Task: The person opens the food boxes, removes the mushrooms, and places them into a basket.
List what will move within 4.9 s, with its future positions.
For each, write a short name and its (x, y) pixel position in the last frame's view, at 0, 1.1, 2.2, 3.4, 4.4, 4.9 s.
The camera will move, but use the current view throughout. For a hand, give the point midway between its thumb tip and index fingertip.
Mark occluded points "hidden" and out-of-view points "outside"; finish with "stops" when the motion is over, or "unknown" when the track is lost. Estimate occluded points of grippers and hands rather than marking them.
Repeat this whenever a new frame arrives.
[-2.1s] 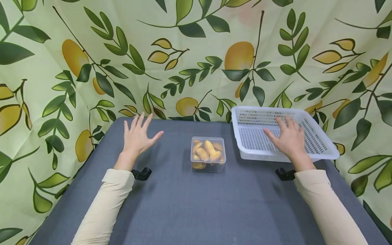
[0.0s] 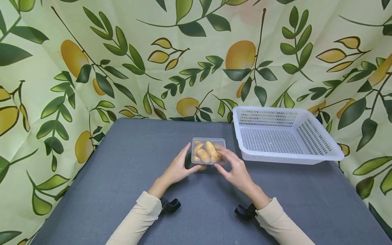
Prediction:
right hand: (219, 159) (210, 161) (211, 161) (210, 159) (220, 170) (223, 170)

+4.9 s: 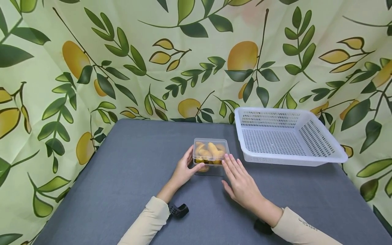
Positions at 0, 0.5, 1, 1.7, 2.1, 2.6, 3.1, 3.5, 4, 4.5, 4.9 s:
clear plastic food box with hinged lid: (211, 156) (211, 156) (211, 155) (210, 155) (211, 153) (211, 151) (211, 149) stops
right hand: (225, 171) (226, 165) (227, 158) (226, 148) (225, 142) (225, 135) (226, 127) (224, 123) stops

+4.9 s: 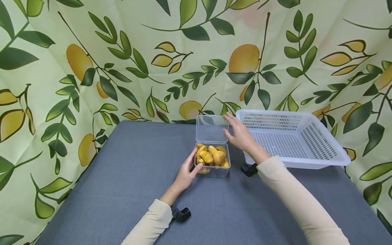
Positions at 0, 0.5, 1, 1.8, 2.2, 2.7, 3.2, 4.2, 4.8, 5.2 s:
yellow mushroom with round cap: (217, 155) (217, 155) (217, 155) (217, 155) (217, 155) (217, 155) (218, 153) (227, 145) (241, 141) (251, 139)
right hand: (226, 123) (229, 130) (228, 146) (221, 159) (220, 158) (220, 158) (222, 156) (233, 149) (247, 145) (257, 142)

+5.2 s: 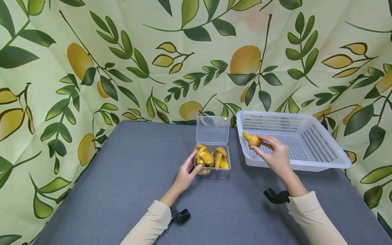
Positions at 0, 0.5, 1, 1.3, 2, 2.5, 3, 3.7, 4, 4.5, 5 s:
yellow mushroom with round cap: (252, 140) (258, 140) (260, 151) stops
yellow mushroom with ridged stem: (207, 158) (207, 158) (207, 158) (207, 158) (207, 158) (207, 158) (207, 158) (206, 157) (206, 156) (208, 154) (213, 150)
right hand: (258, 144) (265, 142) (261, 144) (255, 146) (235, 152) (220, 158) (213, 162) (210, 161) (211, 159) (214, 157) (221, 152)

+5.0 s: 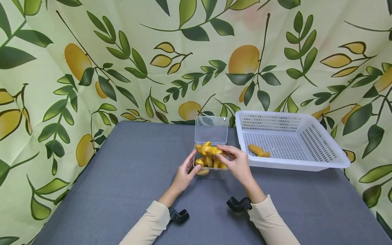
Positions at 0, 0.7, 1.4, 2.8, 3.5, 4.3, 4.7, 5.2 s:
yellow mushroom with ridged stem: (211, 150) (226, 140) (243, 135) (251, 151) stops
right hand: (219, 152) (237, 144) (254, 138) (261, 137) (235, 149) (224, 149) stops

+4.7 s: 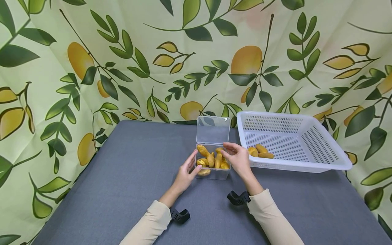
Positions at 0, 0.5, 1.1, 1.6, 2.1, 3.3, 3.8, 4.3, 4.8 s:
yellow mushroom with long stem: (219, 157) (219, 157) (213, 156) (215, 158) (215, 158) (229, 145) (239, 142) (247, 140) (253, 141)
right hand: (224, 149) (223, 150) (220, 148) (219, 151) (219, 150) (237, 139) (249, 135) (257, 135) (262, 135)

